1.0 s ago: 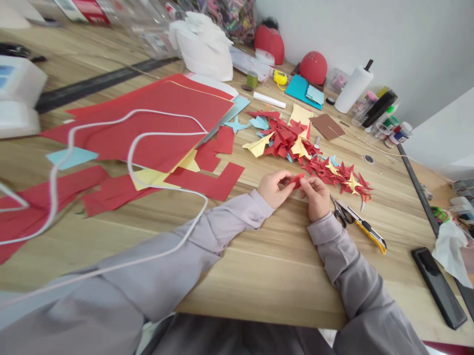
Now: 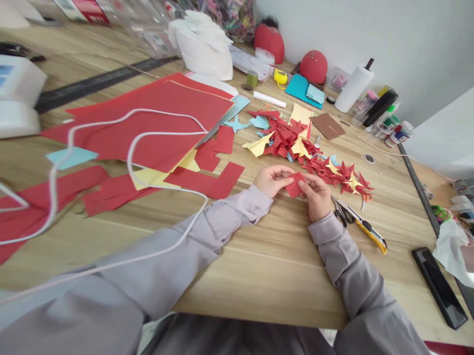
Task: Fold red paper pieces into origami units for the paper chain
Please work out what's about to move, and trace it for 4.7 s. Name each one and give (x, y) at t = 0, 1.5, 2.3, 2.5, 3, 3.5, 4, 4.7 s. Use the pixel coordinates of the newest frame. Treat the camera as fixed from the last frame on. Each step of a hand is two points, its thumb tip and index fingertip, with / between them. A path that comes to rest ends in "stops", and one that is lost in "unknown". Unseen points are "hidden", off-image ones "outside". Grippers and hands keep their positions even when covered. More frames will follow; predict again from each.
right hand: (301, 182)/(301, 176) (304, 181)/(301, 178) (303, 179)/(300, 185) (297, 183)/(297, 187) (311, 176)/(310, 186) (311, 176)/(309, 185) (311, 177)/(303, 180) (299, 185)/(303, 179)

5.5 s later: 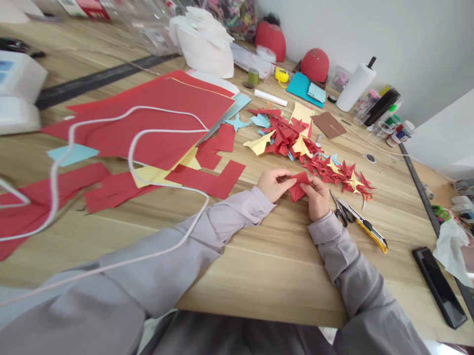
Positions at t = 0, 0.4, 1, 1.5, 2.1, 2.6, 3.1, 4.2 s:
left hand: (299, 180)/(299, 177) (301, 184)/(300, 177) (295, 167)/(297, 174) (300, 175)/(299, 179) (299, 180)/(299, 178) stops

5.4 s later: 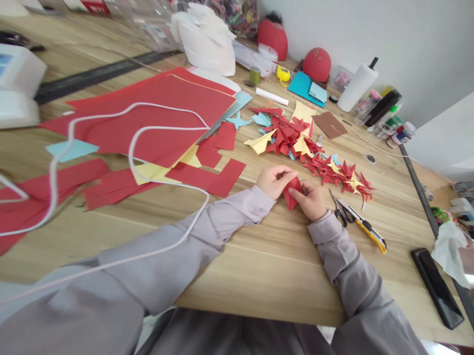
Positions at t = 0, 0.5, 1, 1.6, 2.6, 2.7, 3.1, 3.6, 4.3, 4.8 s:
small folded red origami paper: (292, 191) (293, 192) (293, 192) (300, 185) (298, 179) (298, 179) (298, 179) (297, 181) (292, 187) (292, 189)
left hand: (298, 172)/(296, 176) (299, 180)/(299, 178) (299, 174)/(296, 182) (297, 182)/(299, 178) (295, 174)/(294, 171) (295, 174)/(293, 171) (295, 174)/(294, 171) (298, 178)/(296, 174) (304, 183)/(299, 180) (303, 180)/(297, 181)
right hand: (289, 190)/(292, 192) (290, 188)/(293, 191) (289, 189)/(293, 192) (301, 180)/(300, 181) (307, 178)/(301, 182) (307, 178)/(301, 182) (306, 178)/(301, 182) (301, 180)/(300, 183) (295, 185)/(297, 188) (295, 186)/(297, 190)

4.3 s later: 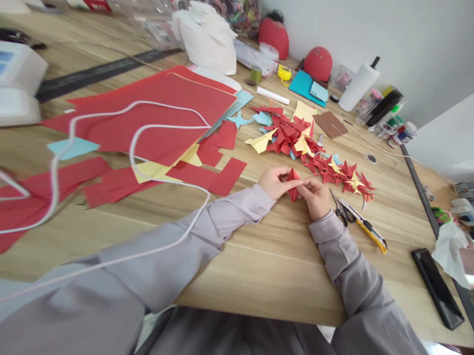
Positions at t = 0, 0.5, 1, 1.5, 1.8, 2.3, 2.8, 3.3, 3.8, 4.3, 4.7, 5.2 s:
left hand: (305, 182)/(300, 180) (304, 179)/(298, 181) (301, 173)/(295, 181) (302, 175)/(298, 175) (300, 171)/(298, 175) (296, 173)/(295, 170) (293, 170)/(294, 170) (299, 172)/(295, 171) (299, 171)/(295, 171) (296, 165)/(294, 171) (295, 162)/(293, 172) (303, 180)/(298, 174)

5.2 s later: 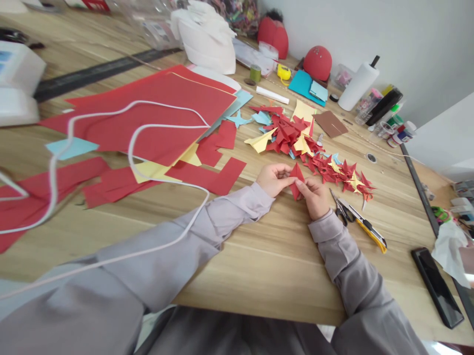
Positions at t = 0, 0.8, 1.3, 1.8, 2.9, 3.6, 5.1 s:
left hand: (302, 179)/(298, 174) (299, 174)/(294, 171) (301, 181)/(297, 172) (299, 170)/(296, 174) (299, 174)/(295, 171) (300, 171)/(298, 171) (304, 182)/(301, 179)
right hand: (297, 180)/(299, 193) (290, 187)/(292, 191) (290, 187)/(295, 192) (291, 185)/(295, 191) (286, 194)/(292, 185) (307, 175)/(305, 184) (299, 182)/(302, 180)

